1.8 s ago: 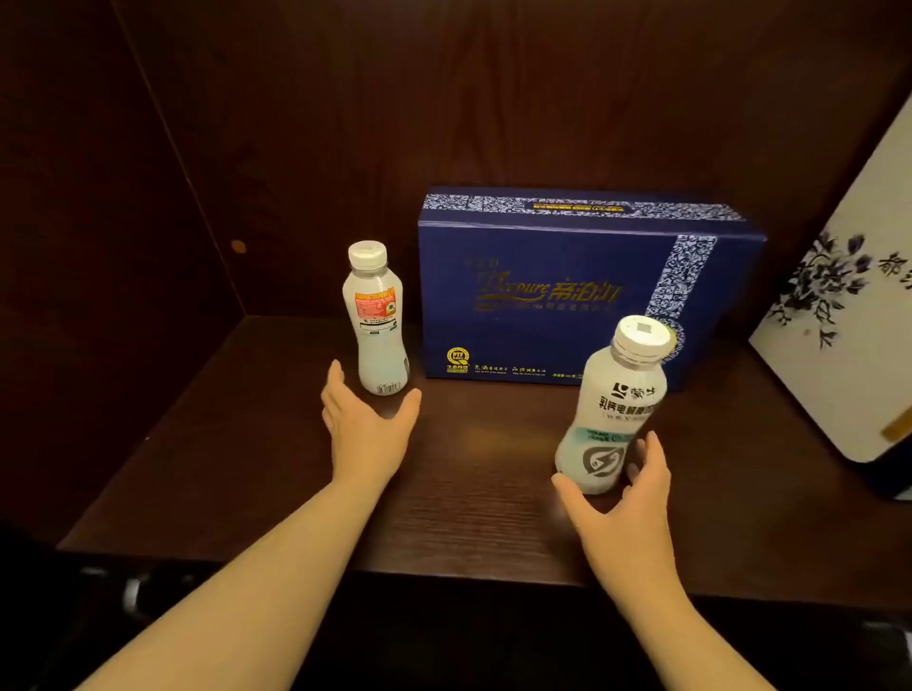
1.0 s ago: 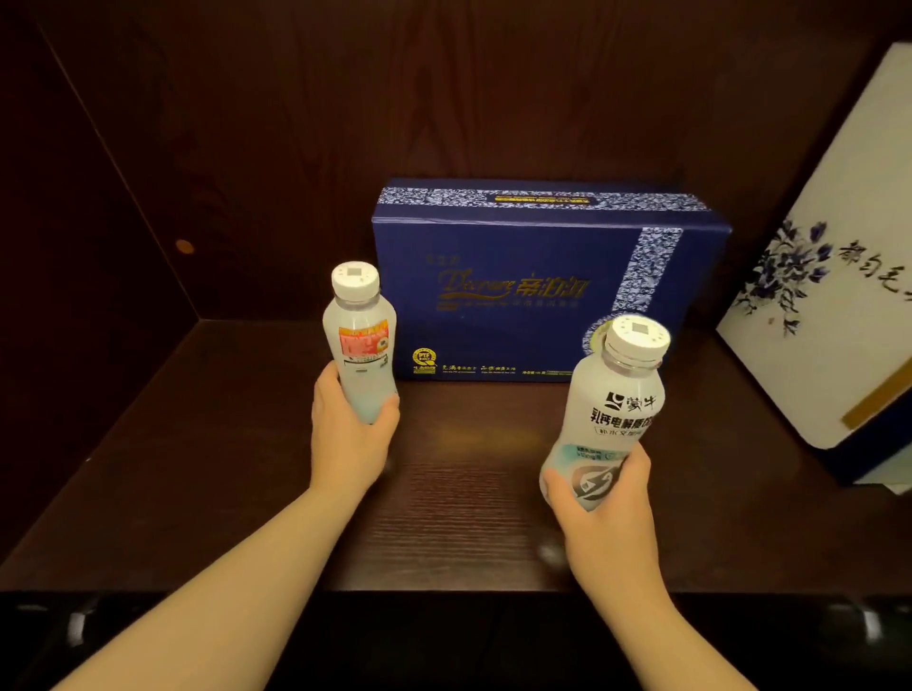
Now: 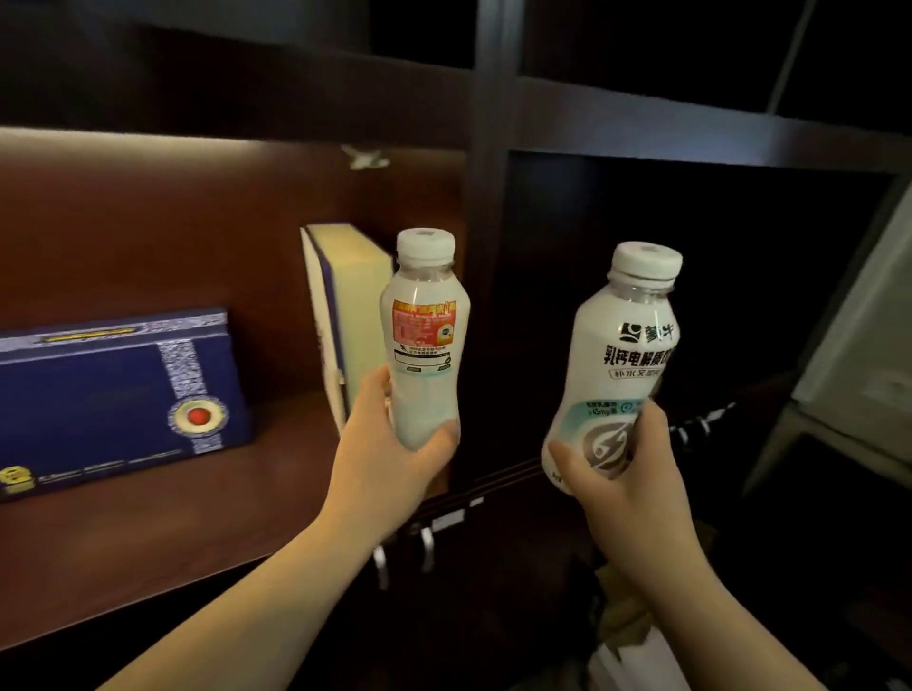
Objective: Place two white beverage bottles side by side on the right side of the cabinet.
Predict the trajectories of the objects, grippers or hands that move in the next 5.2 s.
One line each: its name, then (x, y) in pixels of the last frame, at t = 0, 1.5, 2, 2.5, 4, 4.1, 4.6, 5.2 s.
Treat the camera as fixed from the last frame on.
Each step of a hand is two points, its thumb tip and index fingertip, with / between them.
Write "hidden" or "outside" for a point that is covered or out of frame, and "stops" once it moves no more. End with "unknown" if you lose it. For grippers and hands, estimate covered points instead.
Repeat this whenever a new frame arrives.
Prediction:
white beverage bottle: (425, 342) (565, 358) (568, 375) (573, 376) (582, 373) (582, 373) (585, 377) (590, 378)
white beverage bottle: (616, 370) (622, 353) (615, 367) (617, 366) (624, 364) (624, 364) (628, 364) (637, 364)
left hand: (456, 428)/(419, 370) (580, 392)/(549, 371) (582, 408)/(552, 387) (594, 408)/(543, 385) (597, 408)/(565, 389) (597, 409)/(567, 389) (600, 417)/(572, 392) (606, 417)/(570, 391)
right hand: (554, 448)/(600, 396) (604, 395)/(614, 367) (597, 408)/(605, 382) (597, 408)/(604, 383) (597, 408)/(609, 381) (597, 409)/(607, 381) (601, 413)/(608, 381) (611, 418)/(620, 382)

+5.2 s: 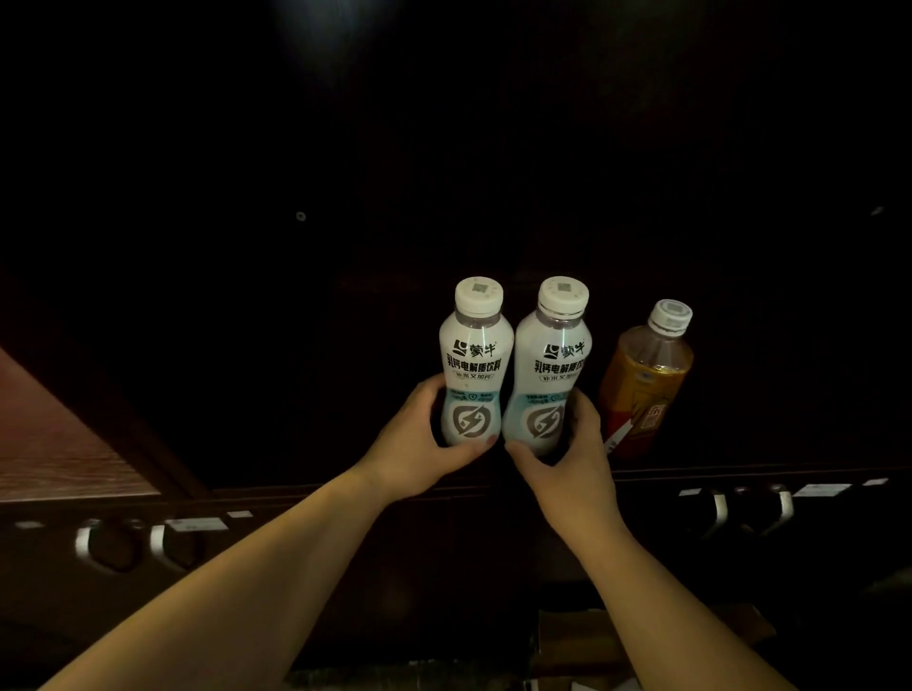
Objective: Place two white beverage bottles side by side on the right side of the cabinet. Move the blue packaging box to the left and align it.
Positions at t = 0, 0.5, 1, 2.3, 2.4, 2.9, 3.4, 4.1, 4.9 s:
white beverage bottle: (475, 363) (475, 362) (483, 360) (490, 360) (492, 360) (491, 362) (501, 373) hidden hidden
amber tea bottle: (644, 380) (644, 380) (620, 372) (632, 371) (629, 370) (627, 369) (636, 379) hidden hidden
left hand: (491, 443)/(460, 375) (493, 443)/(465, 378) (503, 441)/(476, 381) (510, 439)/(481, 379) (510, 440)/(482, 380) (511, 443)/(473, 375) (405, 459)/(385, 403) outside outside
right hand: (506, 446)/(560, 382) (609, 445)/(689, 386) (575, 436)/(627, 372) (587, 436)/(636, 377) (585, 436)/(634, 376) (586, 435)/(646, 371) (628, 484)/(698, 432) outside outside

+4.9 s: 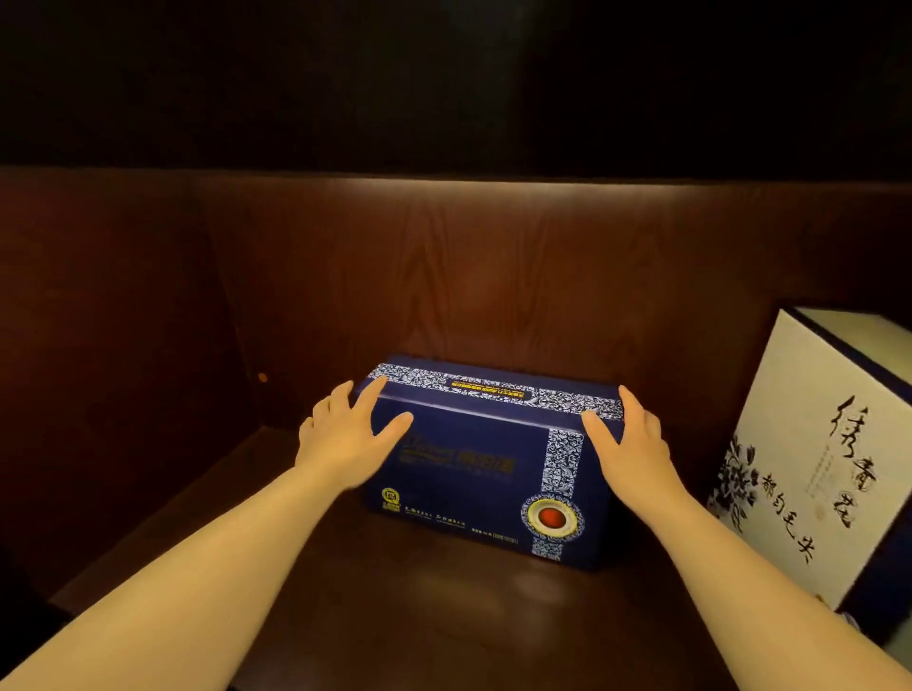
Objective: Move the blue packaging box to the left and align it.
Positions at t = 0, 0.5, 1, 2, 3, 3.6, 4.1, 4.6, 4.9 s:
blue packaging box: (484, 462) (486, 455) (418, 483) (307, 575) (330, 551) (340, 550) (326, 552) (292, 563) (251, 576)
left hand: (406, 414)/(373, 374) (380, 379)/(379, 380) (294, 389)/(304, 385) (133, 485)/(174, 473) (169, 608)/(175, 555) (138, 664)/(173, 574) (135, 671)/(166, 577) (122, 589)/(133, 551) (82, 517)/(140, 495)
right hand: (587, 410)/(623, 387) (588, 408)/(591, 405) (539, 445)/(543, 434) (469, 539)/(470, 519) (405, 654)/(468, 628) outside/(442, 661) outside/(433, 660) outside/(442, 638) (398, 636)/(459, 594)

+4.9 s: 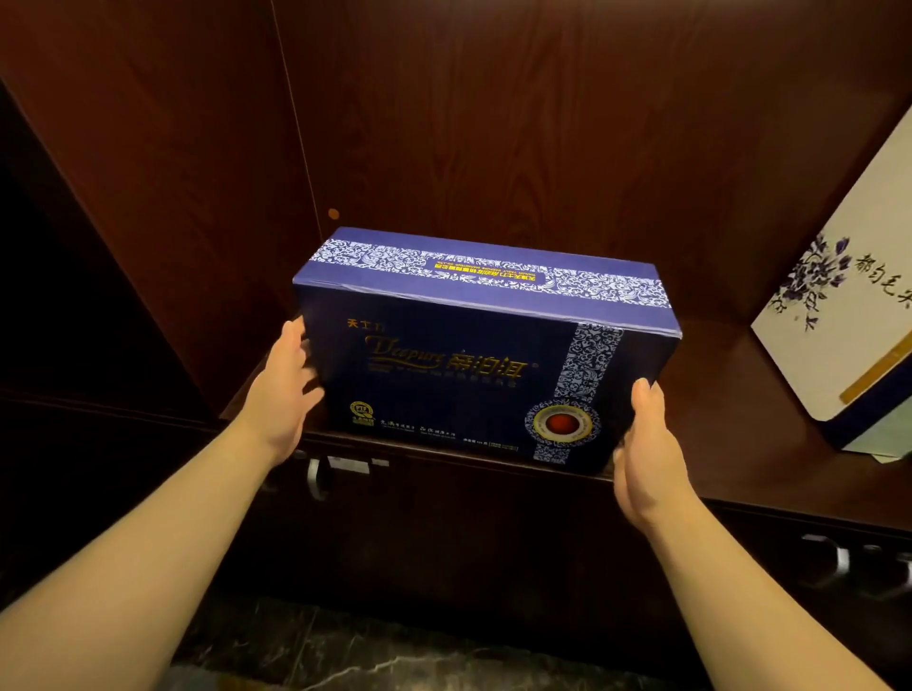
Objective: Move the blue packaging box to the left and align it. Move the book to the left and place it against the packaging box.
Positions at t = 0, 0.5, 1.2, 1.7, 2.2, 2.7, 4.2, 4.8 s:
blue packaging box: (477, 356) (457, 354) (457, 348) (474, 341) stops
white and blue floral book: (852, 292) (852, 292) (852, 292) (852, 292) (852, 292) (861, 302) (766, 342) (775, 332)
left hand: (290, 321)/(314, 309) (280, 322)/(305, 309) (298, 319)/(303, 308) (452, 237)/(458, 195) (863, 124)/(880, 125) outside/(868, 137) (765, 205)/(722, 185) (790, 243)/(725, 154)
right hand: (633, 379)/(637, 362) (602, 377)/(611, 352) (596, 386)/(611, 355) (749, 358)/(779, 322) outside outside outside outside

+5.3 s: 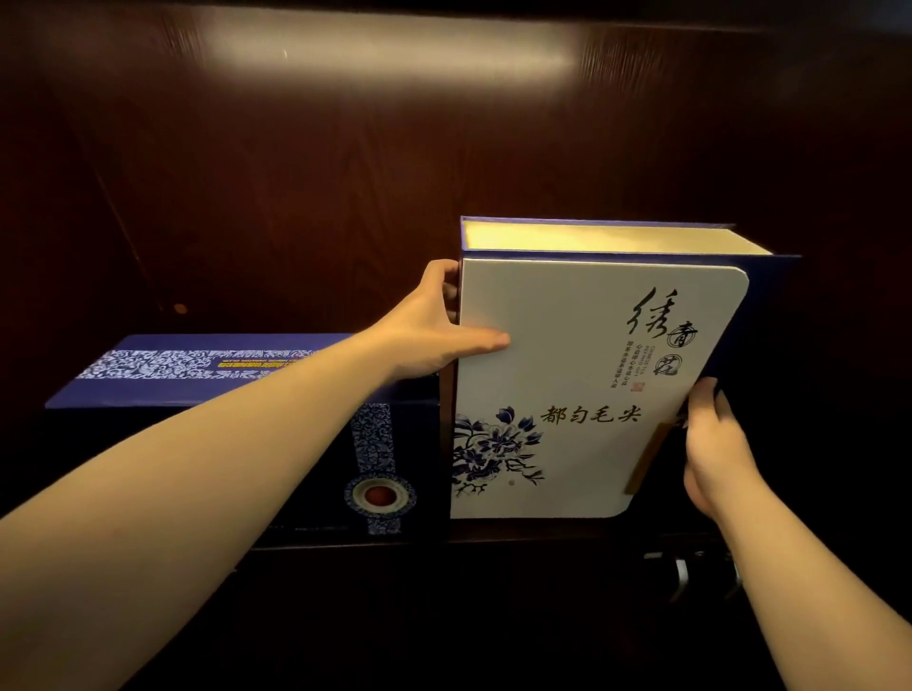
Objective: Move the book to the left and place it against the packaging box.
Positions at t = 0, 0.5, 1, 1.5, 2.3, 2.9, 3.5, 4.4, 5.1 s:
blue packaging box: (271, 439) (264, 440) (280, 435) (280, 435) (279, 434) (279, 434) (295, 434) (300, 434) (304, 435)
white and blue floral book: (591, 378) (593, 374) (594, 369) (600, 364) (596, 368) (602, 367) (612, 353) stops
left hand: (502, 338)/(467, 266) (368, 431)/(395, 312) (363, 423)/(398, 317) (366, 423)/(398, 320) (487, 385)/(470, 307) (438, 360)/(404, 291) (173, 429)/(142, 418) (195, 457)/(151, 431) (200, 459)/(156, 435)
right hand: (703, 372)/(697, 376) (689, 402)/(705, 401) (688, 403)/(682, 406) (686, 402)/(679, 403) (683, 407)/(672, 413) (688, 407)/(680, 413) stops

